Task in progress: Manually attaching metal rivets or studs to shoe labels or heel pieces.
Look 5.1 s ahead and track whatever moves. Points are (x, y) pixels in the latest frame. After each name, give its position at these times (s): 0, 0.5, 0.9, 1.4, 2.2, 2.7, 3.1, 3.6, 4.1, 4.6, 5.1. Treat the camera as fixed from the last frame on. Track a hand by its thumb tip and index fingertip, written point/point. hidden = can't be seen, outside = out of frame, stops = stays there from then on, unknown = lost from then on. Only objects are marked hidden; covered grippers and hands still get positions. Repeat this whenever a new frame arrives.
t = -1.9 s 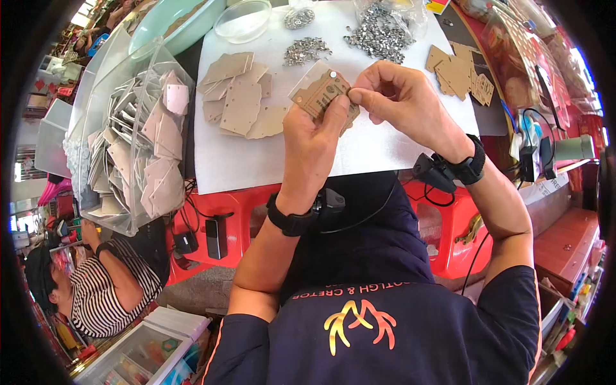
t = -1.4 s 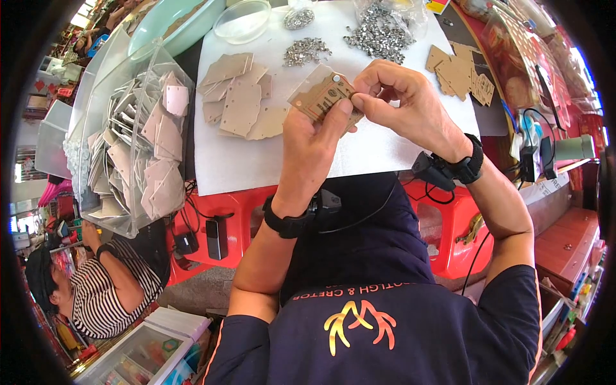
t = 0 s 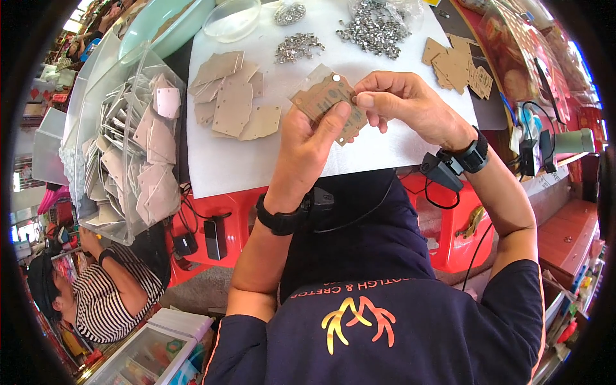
riveted brown label with grey backing: (329, 103) (330, 109) (309, 101) (294, 98) (280, 109) (280, 108) (279, 108) (280, 107) (296, 85) (300, 83) (304, 83)
left hand: (343, 104)/(349, 91) (346, 111)/(353, 103) (323, 97)/(328, 85) (317, 110)/(317, 93) (301, 118)/(298, 101) (300, 119)/(296, 98) (299, 119)/(295, 98) (299, 117)/(298, 101) (318, 95)/(320, 81) (321, 91)/(317, 74) (322, 93)/(324, 81)
right hand: (363, 97)/(353, 103) (356, 106)/(350, 111) (349, 101)/(350, 117) (331, 97)/(334, 108) (322, 50)/(323, 46) (335, 46)/(340, 44) (353, 47)/(360, 49) (356, 77)/(359, 73) (362, 102)/(370, 100) (364, 105)/(368, 104) (348, 91)/(345, 102)

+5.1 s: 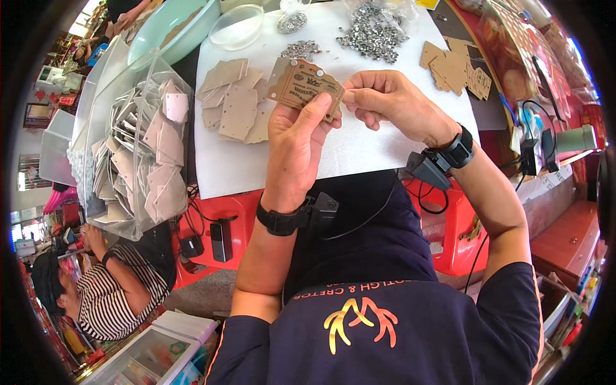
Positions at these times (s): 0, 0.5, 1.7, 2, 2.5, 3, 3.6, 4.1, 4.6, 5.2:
riveted brown label with grey backing: (305, 89) (309, 88) (303, 92) (295, 103) stops
left hand: (322, 97)/(323, 86) (325, 99)/(328, 87) (317, 102)/(327, 98) (315, 111)/(324, 105) (314, 111)/(319, 105) (317, 114)/(320, 105) (318, 114)/(321, 107) (317, 114)/(320, 106) (318, 113)/(318, 102) (317, 112)/(319, 102)
right hand: (346, 95)/(344, 105) (353, 94)/(348, 107) (342, 89)/(336, 104) (333, 100)/(334, 109) (347, 45)/(346, 44) (327, 50)/(331, 48) (373, 51)/(370, 47) (383, 57)/(385, 54) (398, 54)/(398, 50) (386, 64)/(389, 63)

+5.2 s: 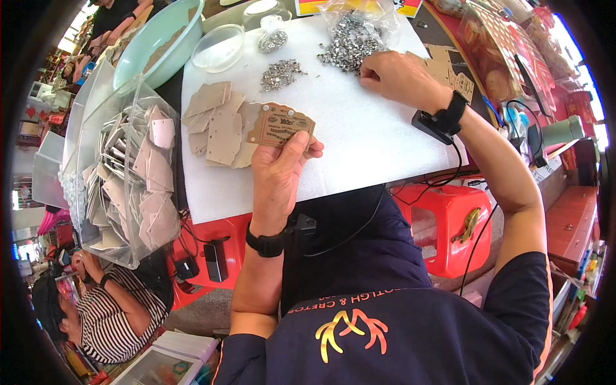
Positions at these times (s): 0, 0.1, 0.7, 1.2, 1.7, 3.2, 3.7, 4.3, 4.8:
riveted brown label with grey backing: (280, 125) (280, 126) (287, 116) (290, 116) (285, 117) (465, 133) (469, 124) stops
left hand: (301, 135)/(303, 123) (300, 133)/(302, 124) (310, 124)/(313, 119) (313, 121)/(318, 112) (308, 120)/(314, 109) (318, 135)/(322, 127) stops
right hand: (368, 78)/(371, 77) (367, 83)/(370, 82) (367, 104)/(371, 99) (331, 123)/(335, 121) (326, 119)/(327, 116) (485, 133)/(484, 138) (484, 122)/(487, 126) stops

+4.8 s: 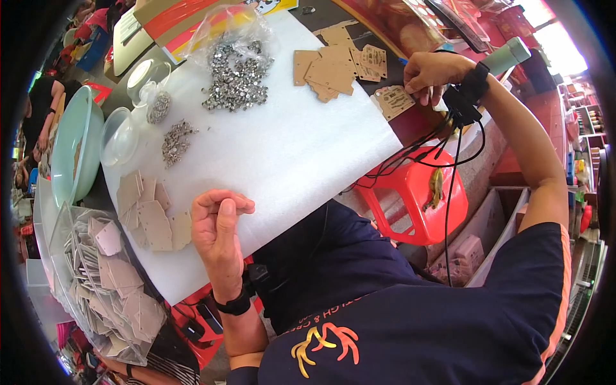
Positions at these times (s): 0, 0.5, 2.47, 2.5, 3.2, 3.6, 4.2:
riveted brown label with grey backing: (393, 101) (393, 101) outside outside hidden hidden hidden
brown printed label: (329, 74) (329, 74) (329, 74) (329, 74) (329, 74) (335, 78) (272, 130)
right hand: (410, 90)/(416, 94) (405, 90)/(413, 94) outside outside (334, 69)/(320, 52) (351, 84)/(334, 56) (294, 114)/(275, 98)

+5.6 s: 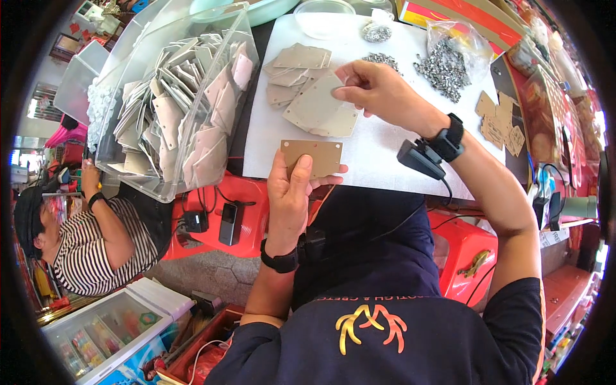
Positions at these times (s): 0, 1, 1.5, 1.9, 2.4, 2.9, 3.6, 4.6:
brown printed label: (312, 158) (366, 113) (372, 99) (368, 100) (373, 100) (384, 99) (406, 110) (409, 115)
grey backing piece with holes: (316, 103) (423, 103) (394, 129) (393, 129) (397, 122) (391, 120) (407, 139) (411, 144)
left hand: (305, 155)/(313, 142) (354, 114)/(361, 91) (361, 104)/(373, 82) (358, 107)/(370, 83) (345, 100)/(375, 85) (363, 108)/(383, 90) (390, 111)/(409, 121) (410, 125)/(413, 118)
right hand: (336, 93)/(339, 82) (443, 122)/(444, 111) (407, 168)/(413, 151) (403, 170)/(410, 152) (429, 125)/(420, 117) (418, 116)/(411, 120) (411, 129)/(413, 121) (423, 125)/(421, 122)

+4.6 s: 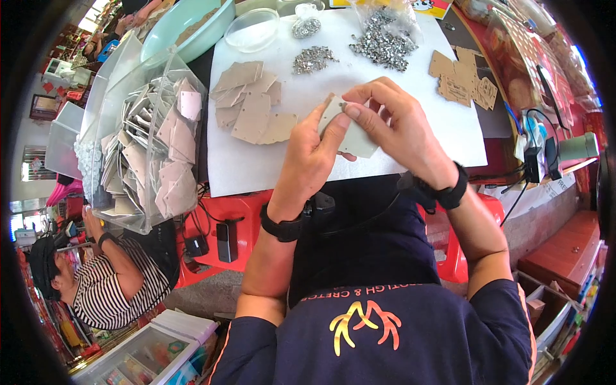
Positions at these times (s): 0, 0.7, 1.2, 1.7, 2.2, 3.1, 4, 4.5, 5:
brown printed label: (328, 102) (358, 81) (360, 84) (362, 88) (357, 103) (378, 98) (365, 99) (370, 106) (378, 101)
grey backing piece with holes: (348, 129) (362, 111) (371, 99) (361, 95) (372, 73) (350, 98) (335, 99) (338, 95) (345, 90)
left hand: (341, 110)/(349, 102) (353, 111)/(354, 110) (353, 112)/(360, 102) (382, 123)/(368, 87) (337, 106)/(351, 94) (338, 102)/(364, 98) (351, 102)/(360, 97) (355, 100)/(365, 96) (366, 91)/(371, 97)
right hand: (357, 105)/(358, 103) (384, 91)/(378, 89) (397, 93)/(382, 92) (382, 115)/(380, 95) (383, 82)/(399, 55) (398, 91)/(384, 81) (389, 93)/(383, 83) (394, 86)/(368, 102) (407, 86)/(371, 93)

